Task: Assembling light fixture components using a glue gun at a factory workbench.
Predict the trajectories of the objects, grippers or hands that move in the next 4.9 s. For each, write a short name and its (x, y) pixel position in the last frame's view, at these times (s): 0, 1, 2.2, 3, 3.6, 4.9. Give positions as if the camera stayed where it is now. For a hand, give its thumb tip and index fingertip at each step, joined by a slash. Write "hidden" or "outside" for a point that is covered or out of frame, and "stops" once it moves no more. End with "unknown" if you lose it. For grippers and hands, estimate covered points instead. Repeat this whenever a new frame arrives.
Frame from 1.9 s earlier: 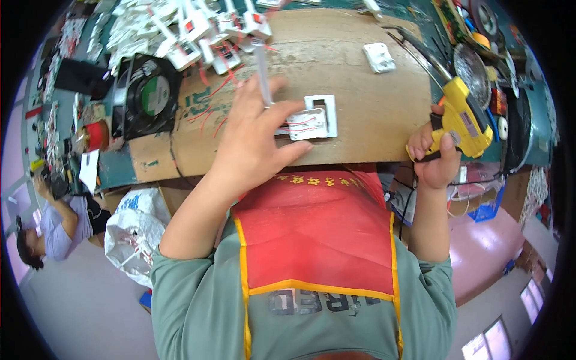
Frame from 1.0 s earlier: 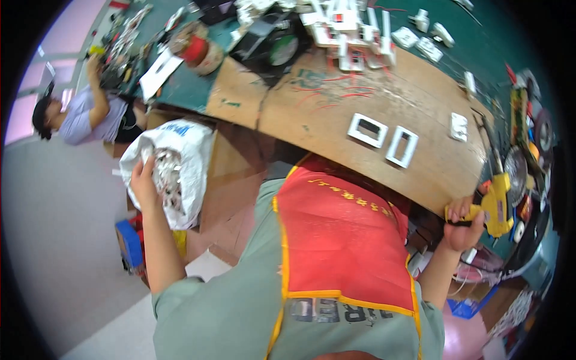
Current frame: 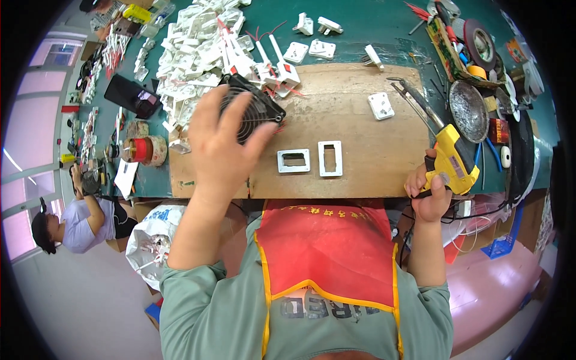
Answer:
black square fan: (250, 108) (196, 144) (185, 147) stops
white lamp housing with stem: hidden (246, 92) (246, 92) (280, 149) (294, 155) (290, 150)
white plug back plate: (381, 106) (381, 106) (381, 106) (381, 106) (381, 106) (317, 153)
left hand: (265, 125)/(246, 96) (177, 180)/(174, 147) (178, 144)/(150, 121) (264, 142)/(262, 126) (294, 164)/(298, 146) (320, 172)/(330, 158)

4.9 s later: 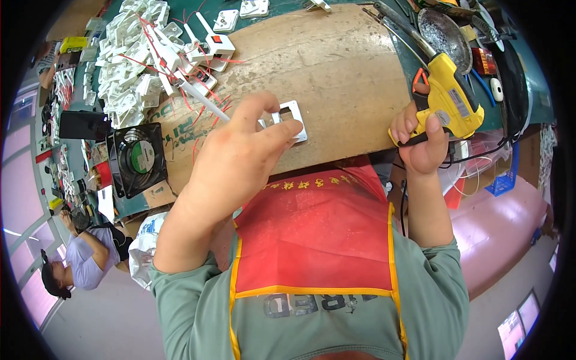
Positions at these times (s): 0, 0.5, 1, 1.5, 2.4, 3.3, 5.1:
yellow soldering gun: (450, 94) (451, 94) (450, 94) (451, 95) (452, 95) (433, 134) (410, 144)
white lamp housing with stem: (236, 126) (218, 110) (217, 108) (220, 108) (247, 130) (240, 127) hidden
white plug back plate: (268, 121) (279, 123) (289, 126) (286, 126) (277, 129) (285, 127) hidden
left hand: (279, 142)/(285, 122) (280, 134)/(298, 117) (273, 149)/(287, 114) (270, 143)/(285, 109) (247, 160)/(255, 150) (276, 136)/(274, 130) unknown
right hand: (436, 117)/(414, 83) (436, 117)/(413, 83) (437, 117)/(414, 83) (434, 117)/(415, 83) (437, 117)/(416, 84) (418, 174)/(395, 122) (403, 184)/(386, 159)

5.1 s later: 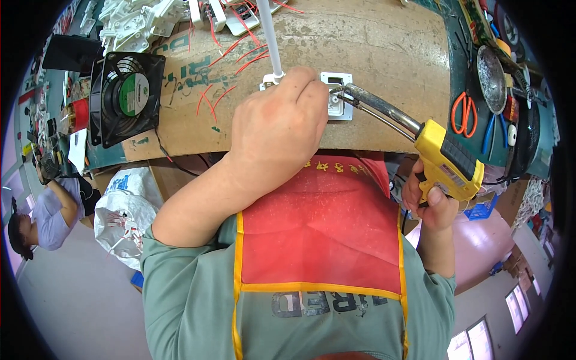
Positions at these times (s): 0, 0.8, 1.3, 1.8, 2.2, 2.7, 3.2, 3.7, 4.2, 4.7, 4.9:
yellow soldering gun: (445, 158) (445, 165) (523, 198) (513, 156) (492, 156) (477, 155) (466, 162) (451, 168) (450, 171) (426, 181) (419, 180)
white lamp housing with stem: hidden (274, 81) (262, 83) (273, 81) (286, 88) stops
right hand: (432, 195)/(413, 164) (433, 201)/(416, 154) (503, 195)/(502, 154) (498, 165)/(491, 136) (476, 182)/(463, 133) (458, 182)/(444, 131) (445, 191)/(432, 140) (429, 201)/(417, 149) (427, 203)/(416, 149) (407, 219)/(394, 172) (395, 213)/(383, 189)

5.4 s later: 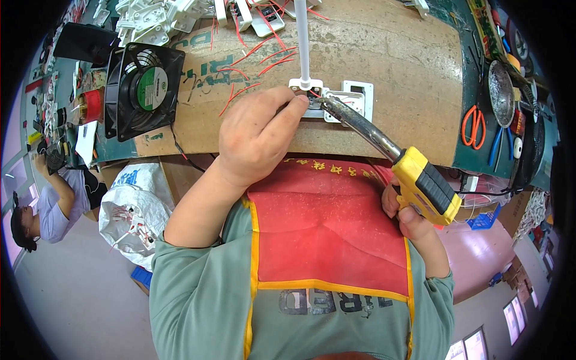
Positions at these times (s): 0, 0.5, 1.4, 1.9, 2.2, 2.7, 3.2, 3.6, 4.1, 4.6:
yellow soldering gun: (423, 184) (421, 180) (438, 188) (442, 186) (445, 186) (439, 186) (424, 187) (420, 185) (417, 183) (421, 186)
short red wire: (245, 88) (245, 88) (245, 88) (245, 88) (247, 87) (250, 85) (304, 110) (308, 107) (308, 108) hidden
right hand: (395, 212)/(388, 190) (391, 214)/(388, 185) (417, 223)/(399, 168) (420, 219)/(403, 166) (423, 219)/(406, 166) (417, 220)/(402, 169) (401, 219)/(390, 188) (391, 213)/(385, 194) (401, 213)/(387, 187) (395, 214)/(388, 196)

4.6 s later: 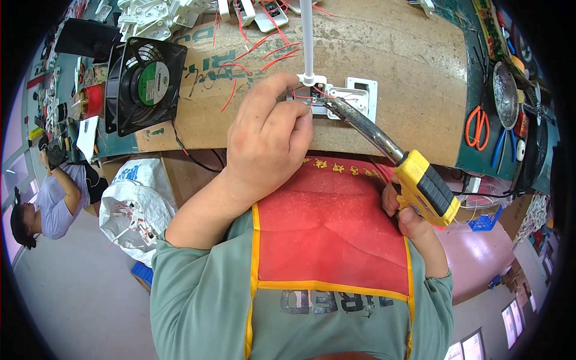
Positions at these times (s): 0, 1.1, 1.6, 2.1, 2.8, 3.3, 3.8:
yellow soldering gun: (424, 185) (424, 186) (423, 186) (429, 189) (450, 191) (446, 199) (432, 209)
short red wire: hidden (311, 104) (311, 104) (311, 105) (292, 117) (345, 110) (348, 111)
right hand: (397, 214)/(390, 195) (393, 213)/(390, 194) (395, 215)/(389, 195) (403, 224)/(390, 174) (429, 221)/(414, 171) (426, 229)/(414, 190) (400, 226)/(405, 221)

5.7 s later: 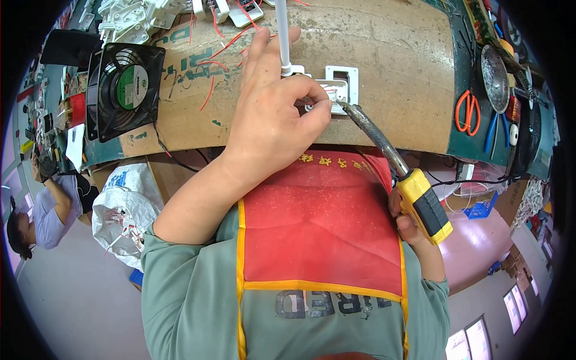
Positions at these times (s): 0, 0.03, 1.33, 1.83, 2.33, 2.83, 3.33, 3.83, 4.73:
yellow soldering gun: (421, 203) (421, 203) (415, 203) (483, 199) (504, 157) (478, 111) (481, 112) (481, 109) (481, 106)
white lamp housing with stem: (292, 76) (292, 77) (292, 76) (281, 82) (280, 80) (284, 82) (283, 81) (282, 82) (96, 226)
left hand: (319, 102)/(316, 96) (319, 102)/(316, 96) (319, 102)/(315, 96) (312, 105)/(309, 104) (306, 103)/(304, 102) (310, 104)/(307, 102) (312, 104)/(309, 82) (312, 113)/(313, 78) (100, 221)/(89, 229)
right hand: (387, 218)/(395, 212) (388, 219)/(395, 212) (384, 220)/(391, 194) (459, 211)/(468, 167) (485, 160)/(486, 137) (468, 132)/(444, 94) (467, 133)/(446, 95) (468, 131)/(444, 92) (472, 125)/(452, 87)

